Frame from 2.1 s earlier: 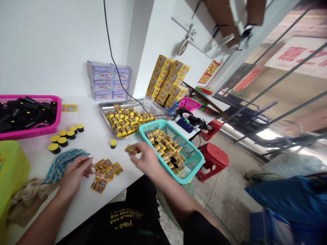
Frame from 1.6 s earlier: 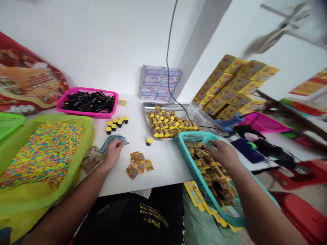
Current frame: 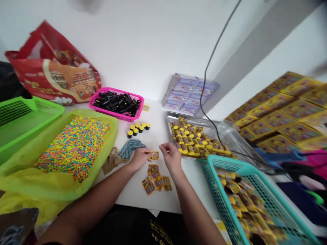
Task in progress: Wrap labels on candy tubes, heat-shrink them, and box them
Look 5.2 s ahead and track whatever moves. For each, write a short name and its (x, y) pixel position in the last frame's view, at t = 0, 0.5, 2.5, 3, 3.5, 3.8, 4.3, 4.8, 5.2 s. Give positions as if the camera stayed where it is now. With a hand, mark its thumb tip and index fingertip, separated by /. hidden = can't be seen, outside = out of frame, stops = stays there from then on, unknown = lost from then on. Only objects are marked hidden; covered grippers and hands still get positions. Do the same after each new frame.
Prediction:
black candy tube with yellow cap: (148, 127) (153, 126) (171, 175) (177, 178) (170, 173) (169, 173) (169, 172) (169, 168) (163, 173)
yellow printed label sleeve: (154, 156) (150, 150) hidden (165, 169) (161, 170) (161, 171) (161, 169) (158, 164) (157, 164)
right hand: (159, 144)/(159, 146) (151, 129)/(153, 126) (163, 183)/(169, 176) (174, 176)/(176, 175) (170, 170)/(172, 171) (168, 170)/(171, 171) (169, 168)/(170, 169) (170, 165)/(172, 167) (159, 174)/(162, 172)

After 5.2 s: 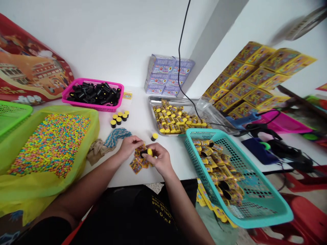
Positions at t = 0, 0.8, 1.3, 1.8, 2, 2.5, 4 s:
black candy tube with yellow cap: (147, 152) (145, 152) (151, 154) (155, 148) (153, 149) (153, 145) (144, 146)
left hand: (144, 143)/(142, 144) (146, 143)/(145, 146) (147, 146)/(143, 147) (148, 149)/(145, 147) (148, 149)/(145, 148) (149, 150)/(148, 149) (143, 143)/(141, 143)
right hand: (143, 154)/(147, 152) (141, 153)/(146, 152) (148, 155)/(152, 152) (155, 146)/(156, 146) (153, 146)/(156, 147) (150, 148)/(153, 147) (143, 150)/(144, 142)

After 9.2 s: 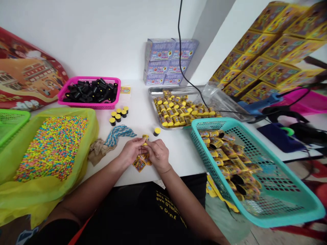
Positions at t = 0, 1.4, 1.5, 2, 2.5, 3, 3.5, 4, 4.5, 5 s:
black candy tube with yellow cap: (145, 141) (142, 148) (142, 149) (144, 148) (143, 148) (149, 148) (145, 151) (144, 151) (147, 148) (149, 147)
yellow printed label sleeve: (145, 139) (140, 143) (140, 143) (142, 144) (143, 150) (147, 149) (145, 150) (144, 151) (147, 148) (148, 149)
left hand: (147, 139)/(144, 141) (148, 140)/(143, 143) (148, 141)/(143, 143) (147, 138)/(142, 145) (147, 137)/(145, 145) (150, 144)/(148, 142) (149, 142)/(142, 145) (150, 143)/(144, 145) (144, 137)/(144, 143) (152, 148)/(150, 146)
right hand: (148, 146)/(145, 143) (146, 147)/(144, 148) (146, 147)/(145, 150) (146, 147)/(144, 144) (145, 145)/(145, 146) (148, 146)/(147, 144) (151, 144)/(149, 148) (150, 144)/(150, 148) (144, 153)/(147, 142) (149, 157)/(150, 141)

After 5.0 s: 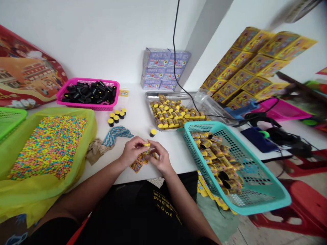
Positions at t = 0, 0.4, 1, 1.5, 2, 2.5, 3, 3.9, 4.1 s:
black candy tube with yellow cap: (146, 146) (148, 151) (151, 147) (148, 152) (160, 154) (257, 178) hidden hidden hidden
yellow printed label sleeve: (146, 148) (148, 153) (151, 149) (147, 154) (159, 155) (256, 179) hidden hidden hidden
left hand: (149, 147)/(147, 146) (150, 145)/(148, 148) (152, 150)/(152, 143) (151, 148)/(148, 149) (152, 144)/(147, 143) (148, 143)/(144, 145) (130, 131)/(126, 134) (125, 138)/(125, 134) (135, 143)/(134, 143)
right hand: (147, 155)/(148, 141) (146, 154)/(148, 148) (151, 150)/(153, 146) (151, 149)/(151, 149) (155, 152)/(163, 152) (259, 174)/(258, 172) (189, 181)/(189, 178) (161, 157)/(161, 160) (159, 154)/(160, 157)

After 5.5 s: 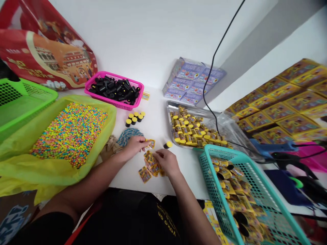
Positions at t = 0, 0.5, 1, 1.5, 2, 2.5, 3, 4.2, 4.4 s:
black candy tube with yellow cap: (143, 114) (143, 114) (154, 119) (163, 150) (160, 151) (160, 150) (159, 152) (154, 153) (154, 151)
yellow printed label sleeve: (150, 144) (149, 145) (148, 142) (154, 151) (153, 152) (154, 150) (154, 154) (153, 150) (152, 148)
left hand: (152, 142)/(146, 147) (154, 148)/(144, 147) (152, 146)/(143, 146) (157, 154)/(149, 154) (158, 157)/(151, 154) (158, 156)/(154, 152) (158, 160)/(151, 154) (154, 145)/(152, 148) (153, 143)/(152, 146)
right hand: (155, 153)/(156, 154) (148, 119)/(145, 112) (153, 120)/(155, 121) (165, 150)/(166, 149) (162, 149)/(163, 149) (158, 149)/(163, 150) (156, 155)/(158, 153) (152, 154)/(154, 150) (151, 153)/(154, 145)

